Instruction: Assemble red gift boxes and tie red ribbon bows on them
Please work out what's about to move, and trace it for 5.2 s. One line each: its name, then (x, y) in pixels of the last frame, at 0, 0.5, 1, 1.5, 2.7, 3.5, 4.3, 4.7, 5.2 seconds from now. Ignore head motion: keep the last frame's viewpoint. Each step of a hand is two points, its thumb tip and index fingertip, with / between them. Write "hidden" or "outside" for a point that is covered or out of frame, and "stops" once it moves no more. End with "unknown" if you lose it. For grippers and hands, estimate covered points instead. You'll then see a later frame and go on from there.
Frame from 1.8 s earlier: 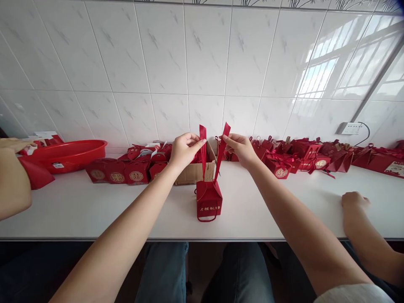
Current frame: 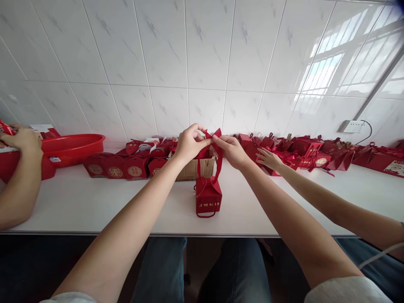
red satin ribbon: (210, 143) (211, 152) (211, 155) (208, 157) (209, 170) (208, 186) (210, 184) (214, 183) (215, 181)
left hand: (216, 140)/(207, 136) (212, 145)/(212, 148) (211, 153)/(213, 149) (201, 155)/(208, 157) (176, 163)/(176, 160) (160, 195)/(159, 190) (206, 179)/(201, 180) (209, 181)/(204, 184) (210, 183)/(204, 185)
right hand: (213, 137)/(215, 147) (213, 143)/(212, 148) (214, 147)/(215, 152) (216, 154)/(210, 156) (242, 168)/(238, 168) (256, 194)/(255, 199) (215, 184)/(221, 187) (218, 179)/(224, 186) (222, 180)/(217, 180)

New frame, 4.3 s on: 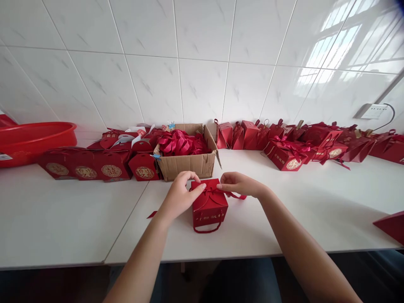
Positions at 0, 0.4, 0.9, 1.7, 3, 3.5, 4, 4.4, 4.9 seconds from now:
red satin ribbon: (211, 189) (216, 189) (218, 186) (219, 176) (207, 182) (208, 187) (206, 184) stops
left hand: (205, 183)/(199, 183) (210, 186)/(203, 189) (211, 188)/(202, 191) (216, 178)/(214, 181) (201, 183)/(199, 182) (200, 186)/(186, 197) (200, 184)/(190, 196) (198, 184)/(198, 185) (197, 183)/(203, 178)
right hand: (218, 190)/(226, 192) (222, 183)/(230, 192) (229, 186)/(221, 185) (228, 180)/(229, 182) (212, 183)/(211, 187) (212, 185)/(213, 191) (212, 184)/(211, 189) (211, 186)/(207, 188) (214, 186)/(208, 187)

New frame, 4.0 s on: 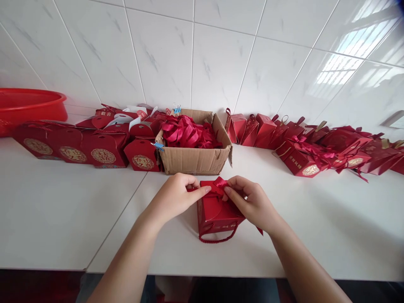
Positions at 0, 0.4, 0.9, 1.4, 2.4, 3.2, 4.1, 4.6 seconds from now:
small red gift box with cord handle: (218, 210) (222, 213) (227, 214) (230, 216) (225, 213) (218, 215) stops
red satin ribbon: (218, 188) (217, 188) (219, 185) (231, 185) (226, 188) (220, 189) (221, 191) (221, 193)
left hand: (211, 187)/(196, 199) (211, 189)/(210, 190) (210, 188)/(218, 182) (230, 179)/(250, 174) (227, 189)/(219, 189) (219, 192)/(216, 192) (211, 194)/(218, 195) (214, 189)/(216, 188)
right hand: (226, 189)/(223, 195) (224, 191)/(218, 192) (228, 191)/(219, 191) (229, 199)/(226, 206) (227, 193)/(225, 205) (227, 193)/(230, 193) (226, 193)/(221, 197) (225, 191)/(222, 206)

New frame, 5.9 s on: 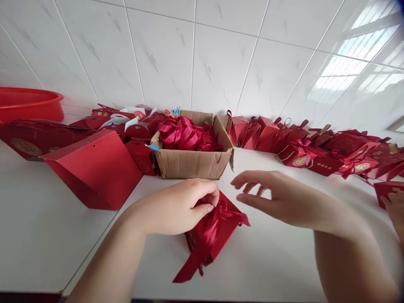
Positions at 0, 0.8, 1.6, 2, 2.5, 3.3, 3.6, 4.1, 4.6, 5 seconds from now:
small red gift box with cord handle: (213, 229) (211, 227) (212, 226) (212, 226) (211, 226) (218, 223) (221, 221) (225, 222) (222, 220) (217, 223)
red satin ribbon: (216, 215) (211, 214) (216, 211) (216, 211) (218, 211) (226, 211) (233, 209) (232, 208) (229, 205) (223, 207)
left hand: (212, 205)/(210, 212) (208, 204)/(208, 204) (206, 200)/(206, 206) (216, 198)/(211, 206) (212, 194)/(209, 203) (224, 200)/(206, 203) (227, 201)/(205, 203) (229, 206)/(206, 205) (226, 199)/(218, 206) (219, 184)/(223, 191)
right hand: (242, 199)/(235, 192) (235, 203)/(209, 217) (243, 205)/(212, 227) (243, 206)/(212, 227) (236, 214)/(213, 231) (237, 210)/(220, 226) (242, 199)/(236, 204) (243, 190)/(247, 191) (241, 200)/(231, 202) (217, 211)/(222, 211)

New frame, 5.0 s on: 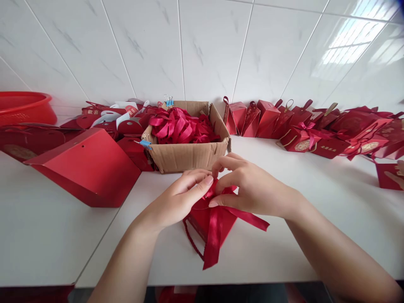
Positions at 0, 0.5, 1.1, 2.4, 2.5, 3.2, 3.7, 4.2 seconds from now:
left hand: (213, 177)/(218, 184) (213, 178)/(216, 191) (222, 190)/(213, 199) (214, 172)/(221, 184) (215, 173)/(221, 185) (215, 174)/(212, 195) (210, 170)/(212, 185) (202, 180)/(197, 202)
right hand: (211, 205)/(218, 203) (217, 204)/(221, 208) (234, 196)/(236, 192) (218, 195)/(219, 197) (214, 200)/(218, 205) (222, 205)/(229, 209) (231, 184)/(226, 181) (219, 258)/(246, 197)

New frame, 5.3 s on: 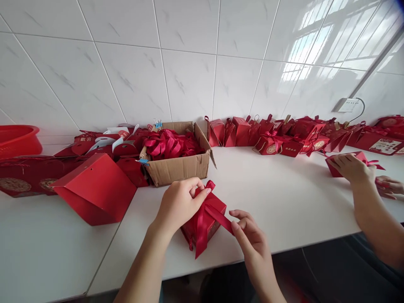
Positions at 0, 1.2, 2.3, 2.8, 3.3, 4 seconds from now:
small red gift box with cord handle: (203, 219) (202, 221) (206, 219) (250, 161) (254, 149) (254, 149)
red satin ribbon: (207, 205) (206, 206) (210, 204) (254, 153) (255, 142) (255, 142)
large red wedge-shaped gift box: (97, 189) (97, 189) (97, 189) (97, 189) (97, 189) (119, 208)
left hand: (209, 190)/(201, 198) (205, 194)/(199, 202) (191, 199)/(189, 211) (185, 191)/(182, 196) (101, 175)/(19, 166) (105, 181)/(62, 159)
right hand: (235, 222)/(237, 239) (237, 222)/(244, 240) (201, 240)/(234, 206) (244, 174)/(260, 163) (251, 174)/(257, 170) (245, 166)/(253, 156)

